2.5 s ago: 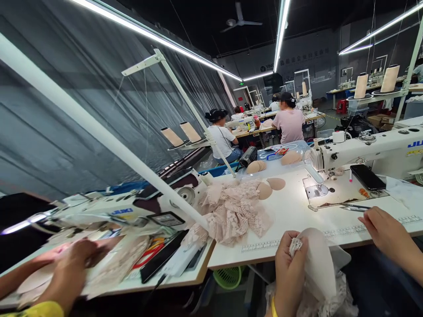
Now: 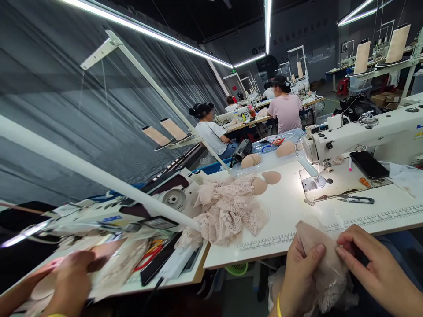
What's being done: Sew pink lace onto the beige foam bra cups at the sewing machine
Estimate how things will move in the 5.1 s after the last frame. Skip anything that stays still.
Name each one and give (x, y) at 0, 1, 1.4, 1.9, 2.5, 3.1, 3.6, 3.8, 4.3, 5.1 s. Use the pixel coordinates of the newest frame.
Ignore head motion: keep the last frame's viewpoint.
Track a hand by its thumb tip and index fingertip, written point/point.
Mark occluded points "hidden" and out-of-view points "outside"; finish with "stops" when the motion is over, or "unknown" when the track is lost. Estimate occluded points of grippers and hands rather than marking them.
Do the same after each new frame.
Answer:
beige foam bra cup with pink lace: (322, 255) (321, 257) (323, 258) (323, 260) (325, 262) (327, 264) (320, 258) stops
left hand: (324, 246)/(321, 227) (328, 251)/(320, 225) (327, 252)/(318, 226) (330, 254)/(321, 230) (336, 260)/(335, 247) (330, 247)/(328, 248) (319, 238)/(319, 235) (324, 250)/(321, 238) (330, 256)/(324, 239) (332, 257)/(325, 243)
right hand: (341, 248)/(341, 255) (341, 253)/(339, 262) (349, 250)/(352, 264) (342, 245)/(345, 259) (343, 248)/(345, 259) (346, 264)/(355, 282) (340, 258)/(331, 245) (333, 253)/(341, 264) (343, 246)/(352, 260) (344, 253)/(343, 258)

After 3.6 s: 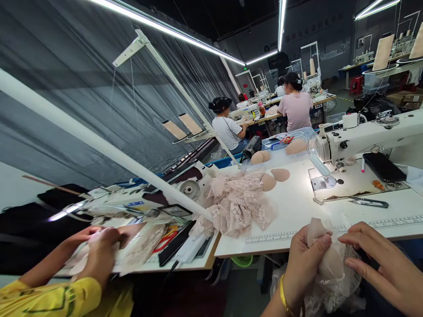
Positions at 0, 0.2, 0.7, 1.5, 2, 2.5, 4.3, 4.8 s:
beige foam bra cup with pink lace: (330, 257) (331, 258) (332, 256) (332, 258) (333, 259) (337, 269) (331, 270) (330, 273)
left hand: (330, 237)/(329, 234) (335, 249)/(331, 237) (341, 256)/(333, 238) (342, 257)/(335, 243) (342, 256)/(335, 241) (349, 263)/(347, 254) (332, 250)/(329, 256) (341, 264)/(324, 253)
right hand: (350, 259)/(342, 245) (343, 253)/(351, 265) (354, 248)/(363, 262) (355, 254)/(353, 259) (357, 251)/(359, 263) (356, 276)/(360, 289) unknown

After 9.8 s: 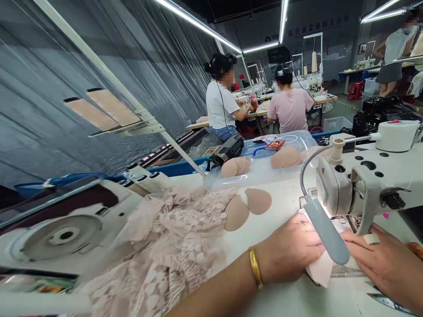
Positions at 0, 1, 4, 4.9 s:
beige foam bra cup with pink lace: (324, 262) (323, 261) (331, 245) (331, 243)

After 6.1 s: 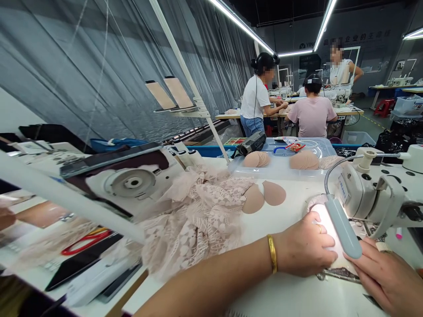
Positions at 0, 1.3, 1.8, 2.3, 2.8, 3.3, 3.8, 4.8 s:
beige foam bra cup with pink lace: (329, 233) (312, 209) (308, 206) (282, 295) (289, 301) (297, 292) (306, 286) (327, 285)
left hand: (325, 254)/(319, 255) (326, 243)/(324, 239) (323, 235)/(322, 228) (277, 266)/(284, 252) (273, 282)/(279, 259) (279, 267)/(288, 258) (284, 244)/(292, 244) (303, 245)/(307, 243)

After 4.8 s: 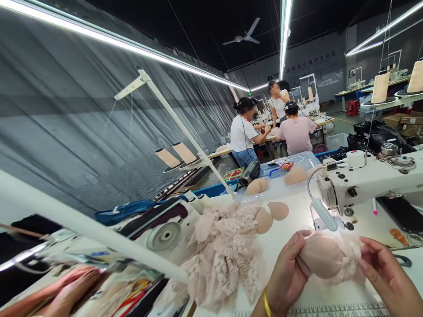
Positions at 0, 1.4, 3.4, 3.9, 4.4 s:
beige foam bra cup with pink lace: (324, 255) (294, 208) (301, 224) stops
pink lace piece: hidden hidden (266, 292) (275, 311) outside
left hand: (304, 236)/(309, 236) (297, 227)/(307, 225) (260, 277)/(263, 278) (281, 278)/(278, 287) outside/(288, 303)
right hand: (360, 259)/(360, 240) (344, 264)/(347, 271) unknown

